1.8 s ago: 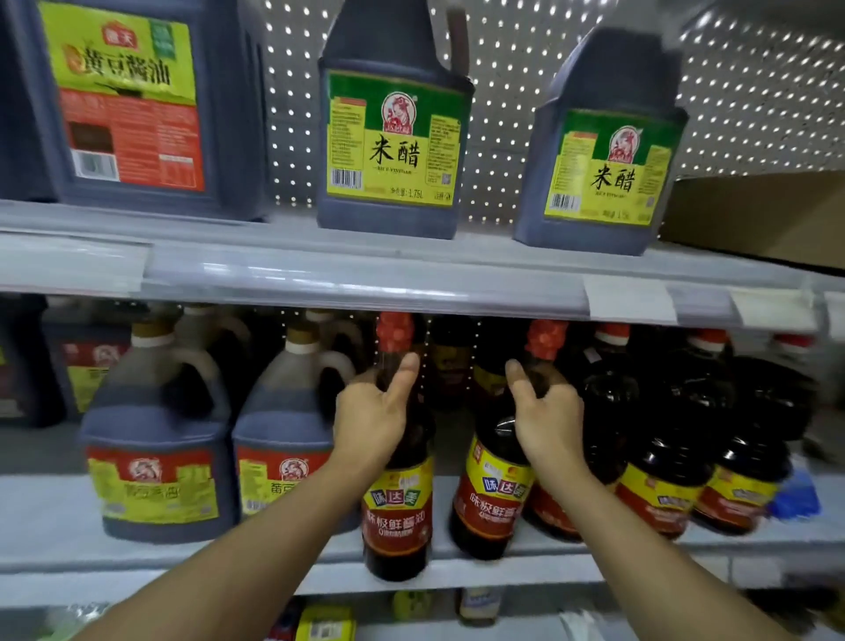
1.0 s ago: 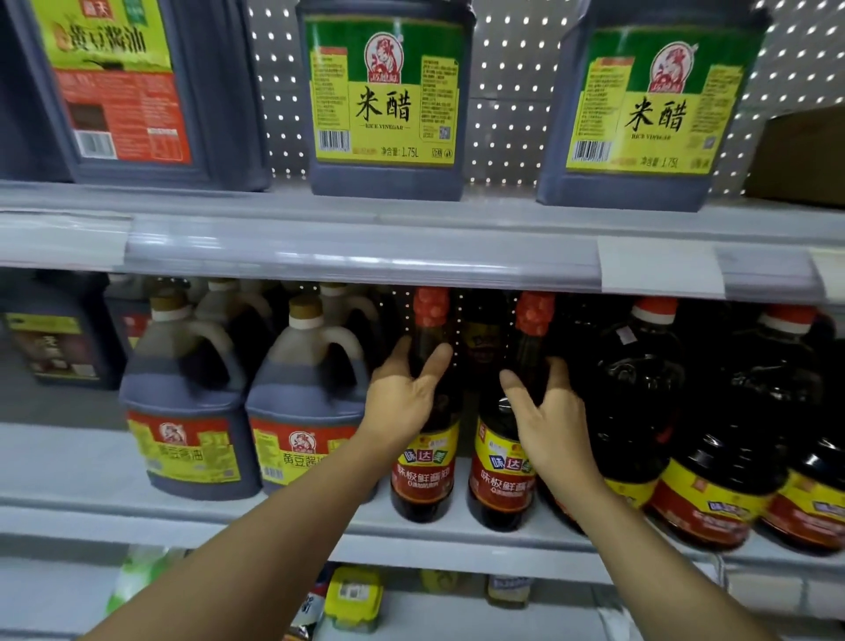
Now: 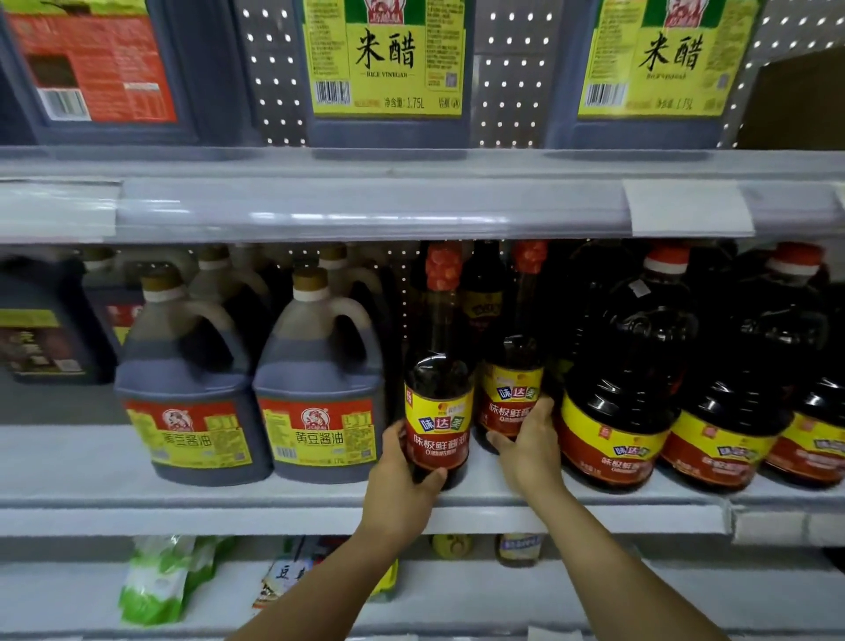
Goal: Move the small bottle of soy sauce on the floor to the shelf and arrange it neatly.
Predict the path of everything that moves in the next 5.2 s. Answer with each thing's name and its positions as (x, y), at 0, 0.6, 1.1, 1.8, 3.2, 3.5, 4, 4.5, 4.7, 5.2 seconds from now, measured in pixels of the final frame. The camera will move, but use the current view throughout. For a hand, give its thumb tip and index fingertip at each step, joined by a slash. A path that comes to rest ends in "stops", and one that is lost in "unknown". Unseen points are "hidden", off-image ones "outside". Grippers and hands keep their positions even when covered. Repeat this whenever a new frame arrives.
small red-capped soy sauce bottle: (438, 386) (437, 385) (480, 377) (511, 372) (507, 355) (506, 346) (506, 338) stops
small red-capped soy sauce bottle: (512, 363) (502, 341) (482, 317) stops
left hand: (442, 467)/(408, 416) (448, 471)/(412, 424) (475, 457)/(450, 417) (488, 440)/(465, 381) (493, 431)/(476, 358) (491, 416)/(478, 354) (493, 397)/(482, 348) (494, 397)/(482, 348) (504, 391)/(484, 349) (488, 408)/(481, 365)
right hand: (487, 432)/(526, 398) (502, 415)/(520, 385) (514, 463)/(524, 407) (489, 452)/(529, 396) (493, 446)/(528, 377) (489, 430)/(521, 372) (492, 420)/(523, 365) (501, 424)/(527, 359) (502, 426)/(525, 357) (499, 434)/(524, 377)

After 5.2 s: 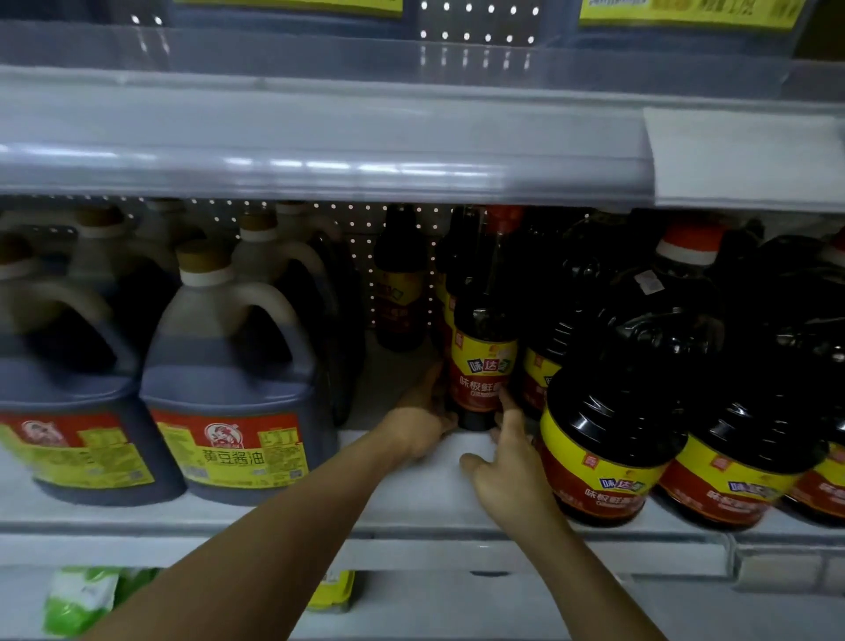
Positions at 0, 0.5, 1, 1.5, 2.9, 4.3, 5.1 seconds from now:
left hand: (455, 417)/(450, 363) (377, 444)/(356, 397) outside outside outside outside outside
right hand: (464, 452)/(499, 382) (394, 460)/(420, 386) outside outside outside outside outside

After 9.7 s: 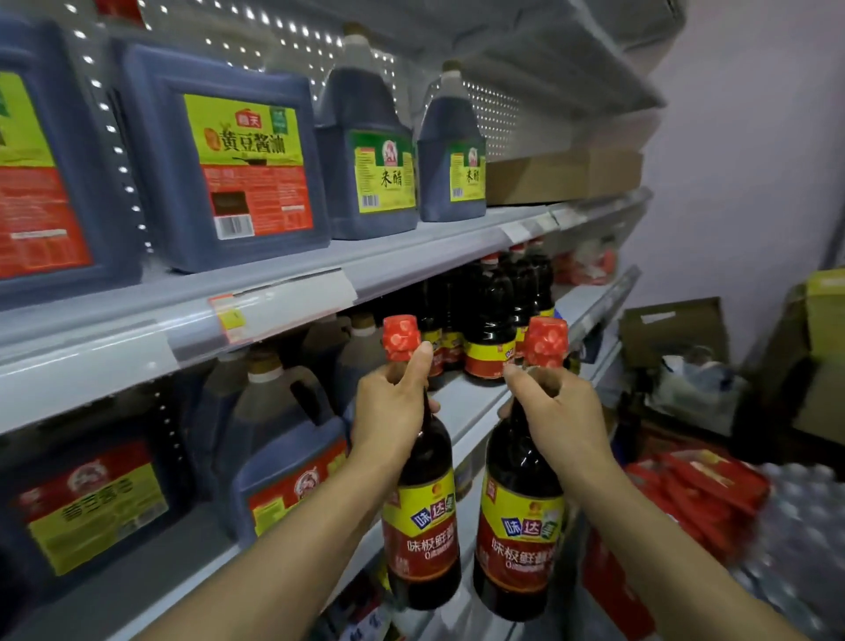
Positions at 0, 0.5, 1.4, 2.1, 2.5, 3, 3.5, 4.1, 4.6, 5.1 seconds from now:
small red-capped soy sauce bottle: (419, 486) (507, 323) (464, 313) (493, 309) (484, 316) (448, 316) (474, 299) (474, 299) hidden hidden
small red-capped soy sauce bottle: (523, 492) (528, 357) (469, 347) (465, 350) (459, 351) (453, 355) (444, 356) (406, 357) (395, 358) (391, 358)
left hand: (425, 342)/(433, 388) (463, 283)/(476, 318) (414, 291)/(413, 300) (443, 371)/(399, 368) (432, 386)/(395, 378) (407, 372)/(366, 369) (422, 391)/(396, 383) (425, 395)/(395, 385) (415, 391)/(386, 382) (411, 392)/(381, 382)
right hand: (506, 360)/(507, 406) (507, 288)/(510, 315) (446, 291)/(450, 311) (460, 388)/(465, 330) (462, 385)/(455, 338) (467, 399)/(454, 352) (466, 404)/(450, 365) (429, 403)/(417, 373) (417, 402)/(409, 372) (413, 397)/(407, 376)

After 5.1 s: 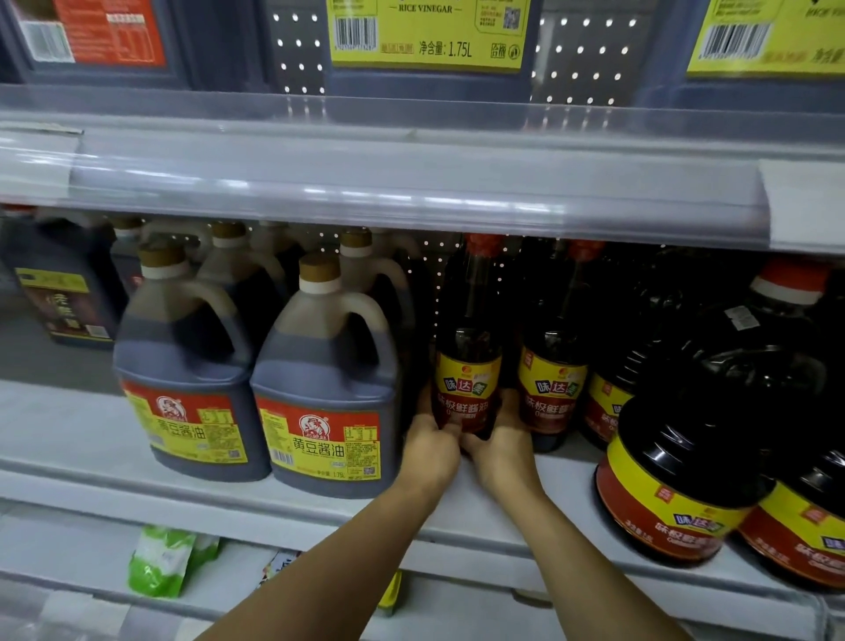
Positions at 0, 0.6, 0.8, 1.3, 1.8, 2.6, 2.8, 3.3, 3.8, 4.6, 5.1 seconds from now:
left hand: (453, 419)/(434, 376) (452, 446)/(433, 401) (460, 453)/(436, 409) (462, 457)/(431, 403) (480, 420)/(430, 382) (501, 419)/(449, 379) (495, 424)/(450, 381) (481, 450)/(431, 395) (326, 519)/(315, 461) outside outside
right hand: (461, 429)/(484, 397) (464, 442)/(494, 388) (477, 450)/(513, 405) (485, 470)/(543, 419) (514, 421)/(585, 384) (507, 423)/(570, 393) (508, 423)/(574, 395) (508, 443)/(566, 411) (352, 513)/(415, 450) outside outside

